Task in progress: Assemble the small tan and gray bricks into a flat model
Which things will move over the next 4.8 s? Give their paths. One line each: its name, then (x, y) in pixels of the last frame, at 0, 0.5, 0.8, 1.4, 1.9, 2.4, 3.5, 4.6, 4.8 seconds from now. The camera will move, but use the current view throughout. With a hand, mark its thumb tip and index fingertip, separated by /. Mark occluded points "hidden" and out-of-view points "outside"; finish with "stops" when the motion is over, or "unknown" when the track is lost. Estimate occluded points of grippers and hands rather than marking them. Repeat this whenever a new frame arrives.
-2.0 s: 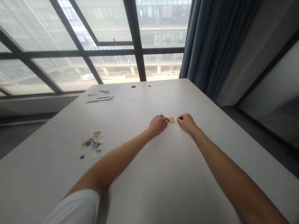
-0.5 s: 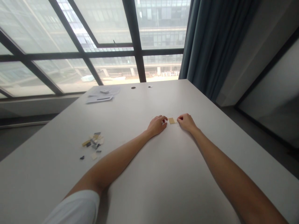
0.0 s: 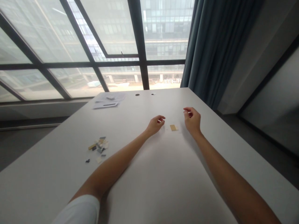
narrow gray brick: (99, 146) (99, 146) (99, 146) (99, 146) (99, 146) (99, 146) (99, 148) (99, 139) (125, 141)
left hand: (164, 121)/(165, 120) (153, 146)/(154, 148) (140, 153)/(145, 151) (141, 154)/(145, 150) (141, 154)/(144, 152) (140, 154)/(143, 151) (98, 146)/(99, 145) (99, 140)/(99, 141) (123, 142)/(123, 143)
right hand: (186, 111)/(183, 110) (160, 135)/(154, 135) (150, 148)/(147, 146) (149, 154)/(147, 152) (149, 153)/(147, 151) (149, 154)/(147, 152) (150, 154)/(148, 152) (149, 153)/(148, 152) (150, 151)/(147, 148)

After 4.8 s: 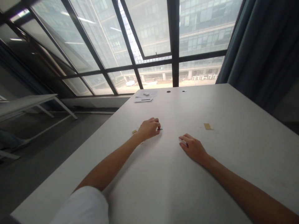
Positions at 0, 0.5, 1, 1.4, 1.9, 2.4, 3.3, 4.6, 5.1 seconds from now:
narrow gray brick: (161, 129) (190, 134) (190, 132) stops
left hand: (158, 130)/(159, 130) (187, 135)/(187, 135) (186, 132)/(188, 132) (186, 132)/(188, 131) (186, 131)/(188, 129) (188, 132)/(188, 129) stops
right hand: (181, 142)/(178, 139) (191, 135)/(190, 137) (192, 133)/(191, 133) (192, 133)/(190, 133) (191, 133)/(191, 133) (190, 134)/(190, 134) (190, 135)/(190, 135) (191, 134)/(190, 131) (191, 134)/(189, 129)

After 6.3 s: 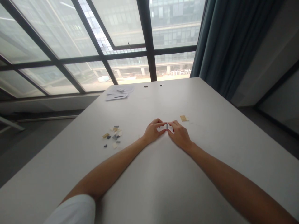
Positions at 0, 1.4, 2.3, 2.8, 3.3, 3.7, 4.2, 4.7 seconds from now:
narrow gray brick: (167, 127) (167, 127) (167, 127) (167, 127) (167, 123) (186, 111) (190, 118) (189, 119)
left hand: (165, 129)/(168, 123) (165, 130)/(168, 124) (166, 130)/(168, 124) (165, 129)/(168, 124) (165, 127)/(167, 119) (170, 120)/(172, 120) (177, 119)/(178, 120) (176, 119)/(178, 120)
right hand: (169, 130)/(167, 124) (170, 130)/(167, 125) (170, 130)/(168, 125) (169, 130)/(167, 125) (169, 126)/(168, 122) (187, 113)/(187, 110) (192, 119)/(190, 117) (192, 119)/(190, 117)

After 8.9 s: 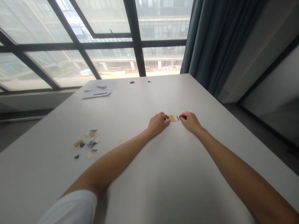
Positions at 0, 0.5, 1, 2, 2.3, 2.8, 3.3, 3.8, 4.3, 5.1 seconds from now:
left hand: (169, 120)/(169, 120) (169, 121)/(169, 120) (169, 121)/(168, 122) (169, 122)/(168, 122) (169, 122)/(168, 121) (168, 122)/(168, 122) (159, 117)/(160, 116) (144, 143)/(147, 138) (150, 135)/(154, 137) unknown
right hand: (181, 118)/(179, 118) (181, 118)/(179, 118) (182, 117)/(180, 119) (175, 122)/(176, 126) (176, 121)/(177, 127) (191, 112)/(187, 115) (183, 107)/(180, 110) (150, 134)/(147, 137) (123, 156)/(125, 156) unknown

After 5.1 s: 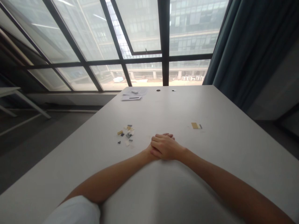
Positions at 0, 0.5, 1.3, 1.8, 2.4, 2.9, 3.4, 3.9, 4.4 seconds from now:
small cream brick: (125, 129) (125, 129) (125, 129) (125, 129) (125, 129) (124, 128) (126, 124) (175, 127) (183, 136)

